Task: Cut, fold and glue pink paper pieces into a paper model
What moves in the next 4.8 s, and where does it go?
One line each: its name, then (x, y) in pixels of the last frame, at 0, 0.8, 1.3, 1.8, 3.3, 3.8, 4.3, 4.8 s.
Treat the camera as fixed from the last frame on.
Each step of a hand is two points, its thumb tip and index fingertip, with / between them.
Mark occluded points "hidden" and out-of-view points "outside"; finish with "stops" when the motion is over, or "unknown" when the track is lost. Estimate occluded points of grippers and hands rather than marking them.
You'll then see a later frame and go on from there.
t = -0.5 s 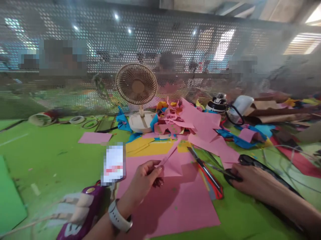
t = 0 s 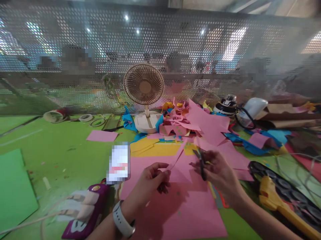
black-handled scissors: (201, 162) (196, 160) (197, 163) (198, 156) (182, 185) stops
folded pink paper piece: (178, 162) (176, 164) (180, 164) (171, 159) (159, 152) stops
left hand: (171, 170)/(170, 168) (168, 169)/(170, 172) (169, 170)/(169, 174) (169, 176)/(172, 182) (159, 162)/(163, 168) (158, 161)/(162, 169) stops
right hand: (197, 166)/(205, 155) (191, 168)/(202, 145) (191, 167)/(201, 146) (193, 164)/(198, 150) (178, 193)/(183, 191) stops

